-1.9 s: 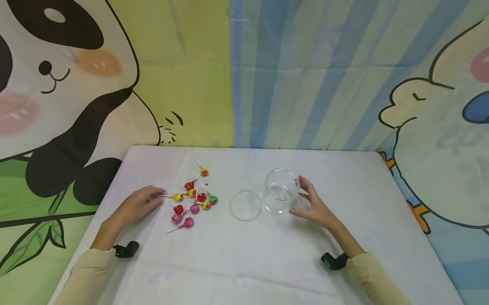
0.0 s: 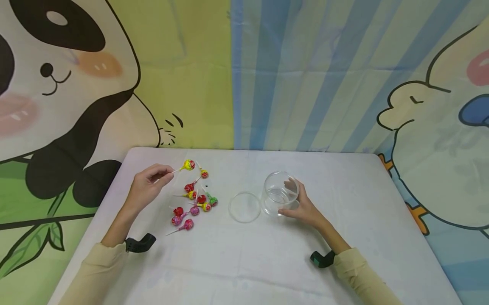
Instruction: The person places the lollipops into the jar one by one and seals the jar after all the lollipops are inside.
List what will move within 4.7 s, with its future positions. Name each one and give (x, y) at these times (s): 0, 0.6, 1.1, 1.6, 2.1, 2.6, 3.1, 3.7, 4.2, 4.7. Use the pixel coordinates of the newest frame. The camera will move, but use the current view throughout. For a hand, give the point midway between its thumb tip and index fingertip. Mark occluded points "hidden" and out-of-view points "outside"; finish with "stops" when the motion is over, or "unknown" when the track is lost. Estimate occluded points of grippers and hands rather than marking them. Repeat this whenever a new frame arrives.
yellow and red lollipop: (189, 165) (214, 158) (231, 171) (261, 181) (273, 190) (275, 196) (273, 196) (272, 199) stops
left hand: (170, 174) (191, 165) (211, 160) (247, 170) (269, 182) (274, 187) (276, 186) (276, 191) (275, 194) (269, 197)

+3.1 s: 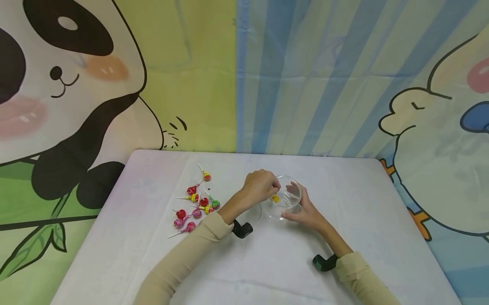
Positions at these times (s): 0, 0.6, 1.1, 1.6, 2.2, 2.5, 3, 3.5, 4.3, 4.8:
pink lollipop: (191, 226) (191, 226) (191, 226) (191, 226) (191, 226) (191, 226) (191, 226) (191, 229) (196, 229) (206, 233)
left hand: (278, 190) (278, 194) (278, 197) (272, 200) (201, 247) (185, 243) (167, 243) (167, 242) (171, 238) (183, 230)

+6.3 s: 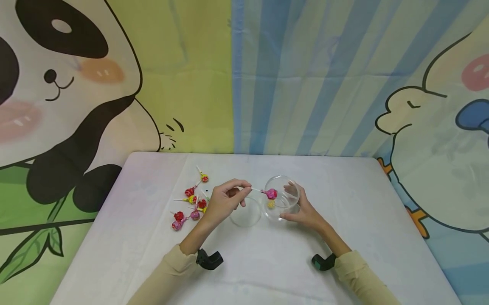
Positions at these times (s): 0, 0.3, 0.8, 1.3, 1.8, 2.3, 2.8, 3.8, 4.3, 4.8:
pink lollipop: (271, 194) (276, 194) (276, 195) (275, 201) (276, 207) (268, 210) stops
left hand: (248, 190) (259, 186) (272, 187) (273, 193) (274, 195) (273, 199) (241, 205) (154, 223) (170, 212) (171, 215)

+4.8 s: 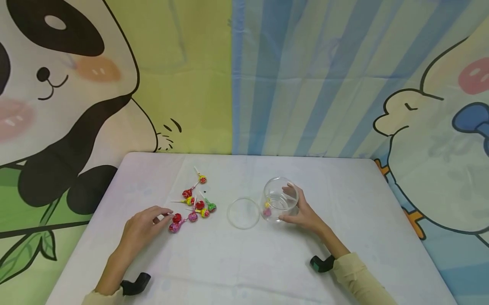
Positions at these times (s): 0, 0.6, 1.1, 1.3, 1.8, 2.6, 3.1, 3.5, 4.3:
red lollipop: (176, 218) (195, 205) (257, 190) (269, 191) (270, 203) (276, 212) stops
left hand: (168, 217) (179, 203) (238, 185) (256, 185) (271, 194) (274, 199) (274, 197) (221, 216) (165, 233)

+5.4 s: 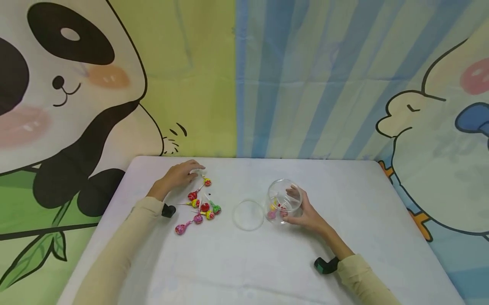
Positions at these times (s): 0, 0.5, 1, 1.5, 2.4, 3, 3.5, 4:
yellow and red lollipop: (207, 182) (208, 184) (218, 176) (262, 178) (283, 199) (283, 206) (280, 203) (277, 197)
left hand: (198, 173) (196, 177) (202, 174) (241, 177) (274, 192) (280, 198) (277, 196) (219, 219)

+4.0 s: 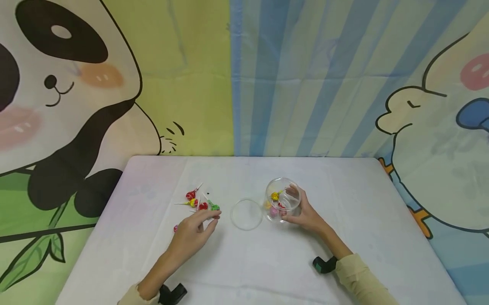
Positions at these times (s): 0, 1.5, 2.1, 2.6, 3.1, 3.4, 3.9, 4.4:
red lollipop: (203, 207) (203, 207) (203, 207) (231, 198) (266, 195) (276, 197) (281, 201) (284, 204)
left hand: (217, 219) (191, 211) (198, 204) (211, 199) (249, 192) (269, 191) (278, 193) (279, 196)

